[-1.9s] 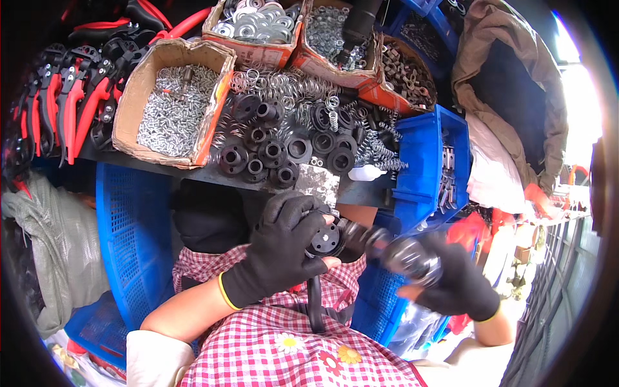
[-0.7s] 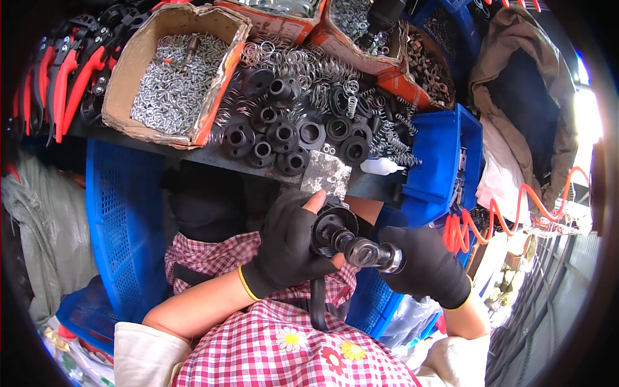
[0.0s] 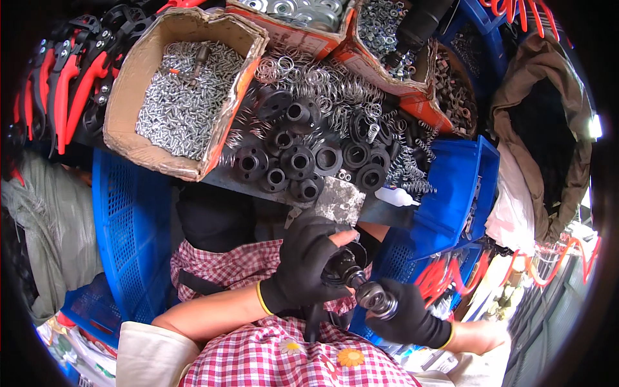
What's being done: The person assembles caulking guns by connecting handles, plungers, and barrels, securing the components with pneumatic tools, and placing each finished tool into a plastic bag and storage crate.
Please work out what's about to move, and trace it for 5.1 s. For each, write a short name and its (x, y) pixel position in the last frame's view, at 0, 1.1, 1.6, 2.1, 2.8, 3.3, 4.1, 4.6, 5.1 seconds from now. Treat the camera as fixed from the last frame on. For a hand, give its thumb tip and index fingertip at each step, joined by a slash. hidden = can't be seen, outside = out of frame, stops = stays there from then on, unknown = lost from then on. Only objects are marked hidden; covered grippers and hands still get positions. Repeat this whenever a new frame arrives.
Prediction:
black and red caulking gun handle: (340, 265) (337, 257) (328, 254) (316, 272) (322, 280) stops
blue pneumatic wrench: (372, 295) (490, 128) stops
white plastic plunger disc: hidden hidden hidden hidden hidden outside (350, 247) (345, 237) (339, 238)
left hand: (363, 290)/(353, 230) (349, 263)/(343, 230) (339, 258)/(336, 225) (318, 268)/(353, 244) outside outside (365, 220)/(374, 212) (372, 228)/(371, 221) (366, 229)/(369, 220)
right hand: (361, 321)/(366, 297) (351, 278)/(350, 265) (282, 238)/(276, 231) (419, 264)/(413, 253) (358, 60)/(359, 61) (422, 272)/(432, 252) (370, 319)/(409, 258) (407, 363)/(424, 322) (368, 371)/(398, 313)

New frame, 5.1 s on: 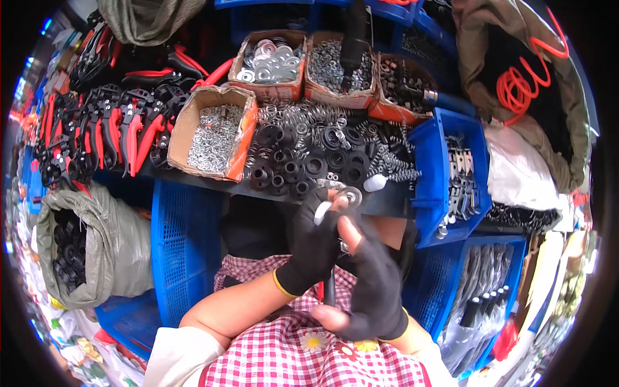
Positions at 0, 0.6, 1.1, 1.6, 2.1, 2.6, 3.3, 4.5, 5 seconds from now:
black and red caulking gun handle: (329, 283) (329, 283) (329, 283) (329, 283) (329, 283) (329, 283) (329, 283) (65, 156) (353, 116)
metal plunger rod: (353, 248) (353, 248) (353, 248) (353, 248) (353, 248) (353, 248) hidden (205, 228) outside
white plastic plunger disc: (322, 212) (327, 210) (355, 255) (352, 250) (350, 244) (363, 243) (363, 243) (27, 122) hidden
large metal washer: (348, 198) (354, 204) (361, 255) hidden hidden hidden hidden (32, 122) hidden
left hand: (343, 204)/(347, 199) (344, 199)/(351, 188) (363, 275)/(374, 238) (375, 285)/(382, 247) (353, 278)/(336, 210) (328, 224)/(327, 213) (314, 249)/(317, 231) (160, 176)/(143, 163) (222, 110)/(241, 101)
right hand: (332, 306)/(345, 237) (383, 292)/(391, 258) (344, 82)/(341, 76) (343, 91)/(342, 86) (353, 282)/(357, 253) (421, 331)/(421, 291) (402, 259)/(413, 230) (335, 303)/(342, 312) (351, 204)/(333, 132)

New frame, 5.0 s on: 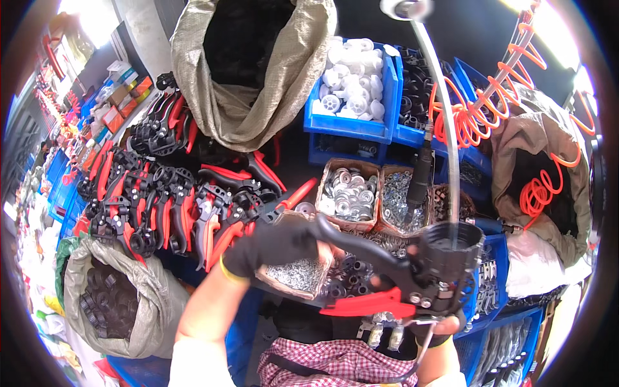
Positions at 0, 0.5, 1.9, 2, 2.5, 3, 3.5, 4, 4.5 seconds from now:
black and red caulking gun handle: (430, 281) (457, 295) (344, 278) (347, 292) (413, 296) (355, 322) (369, 338) (370, 323) (370, 315)
metal plunger rod: (449, 135) (483, 155) (373, 160) (365, 169) (392, 171) (299, 245) (317, 273) (342, 261) (351, 258)
white plastic plunger disc: (406, 7) (450, 28) (391, 38) (372, 55) (413, 46) (289, 154) (303, 198) (337, 206) (333, 204)
large metal washer: (407, 9) (452, 32) (391, 42) (372, 58) (402, 46) hidden hidden hidden hidden
black plastic side cover: hidden hidden (303, 304) (318, 322) hidden hidden hidden hidden hidden
left hand: (330, 258)/(338, 245) (301, 207)/(301, 194) (279, 278)/(309, 258) (298, 301)/(339, 274) (385, 325)/(397, 294) (337, 342)/(339, 327) (357, 349)/(361, 336) (359, 330)/(363, 323) (364, 328)/(370, 315)
right hand: (422, 329)/(408, 279) (473, 323)/(455, 289) (369, 260)/(383, 233) (371, 274)/(384, 245) (391, 303)/(428, 275) (504, 204)/(506, 202) (481, 204)/(482, 201) (481, 188)/(486, 179) (436, 290)/(433, 287)

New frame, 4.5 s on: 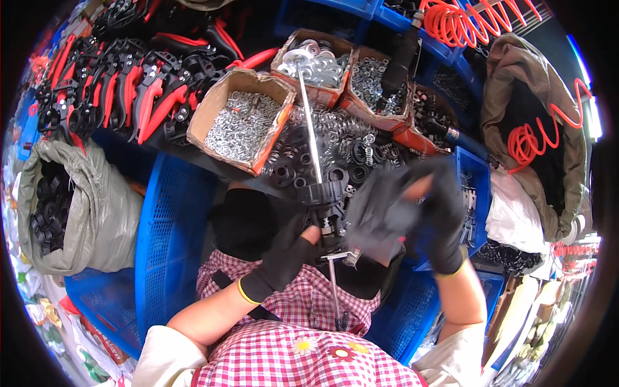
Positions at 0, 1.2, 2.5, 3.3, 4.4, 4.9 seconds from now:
black and red caulking gun handle: (327, 211) (336, 215) stops
black pneumatic screwdriver: (401, 62) (455, 65) (415, 282) (371, 247) (455, 247) (448, 247)
black ribbed plastic cover: (375, 215) (326, 225) (326, 225) (329, 224) (330, 231) (330, 231)
left hand: (318, 229)/(327, 215) (274, 158)/(266, 128) (313, 249)/(318, 228) (335, 240)/(334, 217) (243, 125)/(238, 120) (305, 218)/(306, 213)
right hand: (419, 189)/(417, 181) (435, 49)/(440, 40) (400, 318)/(501, 229) (348, 280)/(415, 193) (459, 266)/(513, 190) (453, 278)/(505, 193)

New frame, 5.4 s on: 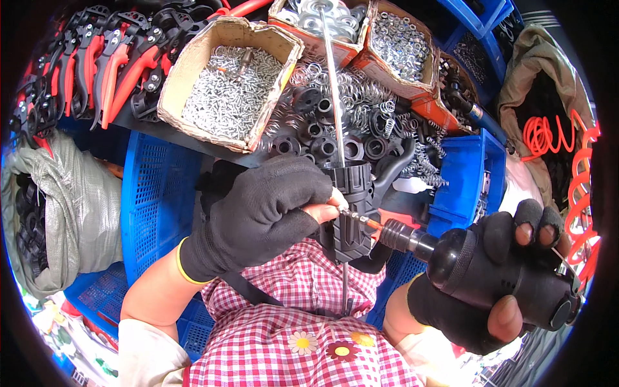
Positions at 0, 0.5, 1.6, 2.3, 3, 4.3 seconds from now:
black and red caulking gun handle: (356, 205) (356, 205) (356, 205) (353, 207) (277, 283) (196, 365)
black pneumatic screwdriver: (498, 276) (498, 224) (470, 324) (446, 326) (463, 35) hidden
metal plunger rod: (336, 102) (336, 102) (336, 102) (338, 104) (172, 141) (135, 296)
white plastic plunger disc: (320, 5) hidden hidden hidden hidden (101, 280)
black ribbed plastic cover: (352, 230) (352, 230) (352, 230) (351, 219) (277, 303) (203, 365)
left hand: (328, 214)/(332, 207) (328, 227)/(329, 220) (329, 257)/(334, 244) (354, 227)/(352, 202) (298, 318)/(267, 269) (209, 346)/(198, 341)
right hand: (503, 314)/(553, 219) (493, 228)/(541, 174) (449, 364)/(541, 289) (410, 333)/(504, 287) (441, 16)/(453, 11) (230, 383)/(176, 353)

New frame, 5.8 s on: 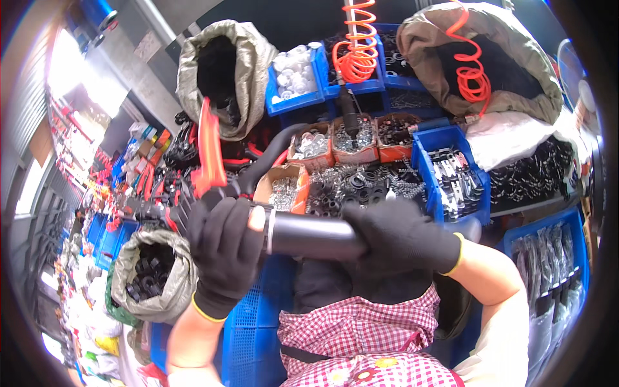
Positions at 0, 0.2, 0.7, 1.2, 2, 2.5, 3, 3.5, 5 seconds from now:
black and red caulking gun handle: (208, 198) (255, 152) (340, 144) (306, 142) (296, 106) (279, 102) (273, 106) (279, 97) (471, 195)
metal plunger rod: hidden (186, 93) hidden hidden hidden hidden hidden (185, 12) hidden
black ribbed plastic cover: hidden (235, 160) hidden hidden hidden hidden hidden (256, 99) (461, 193)
black cylindrical barrel: (324, 238) (327, 241) (375, 251) (344, 253) (404, 212) (389, 203) (386, 205) (344, 220) (396, 281)
black ribbed end cap: hidden hidden hidden hidden (477, 269) (467, 262) (465, 264) (397, 291) (366, 311)
left hand: (268, 232)/(252, 218) (244, 252)/(273, 162) (332, 170)/(347, 135) (308, 151)/(315, 134) (283, 108)/(311, 115) (266, 103)/(294, 110) (263, 110)/(288, 116) (266, 171)/(305, 103) (450, 265)/(466, 180)
right hand: (367, 262)/(360, 227) (343, 281)/(345, 235) (423, 272)/(423, 264) (439, 237)/(436, 238) (456, 289)/(484, 271) (459, 294)/(470, 243) (478, 269)/(476, 233) (411, 273)/(393, 273) (482, 247)/(515, 229)

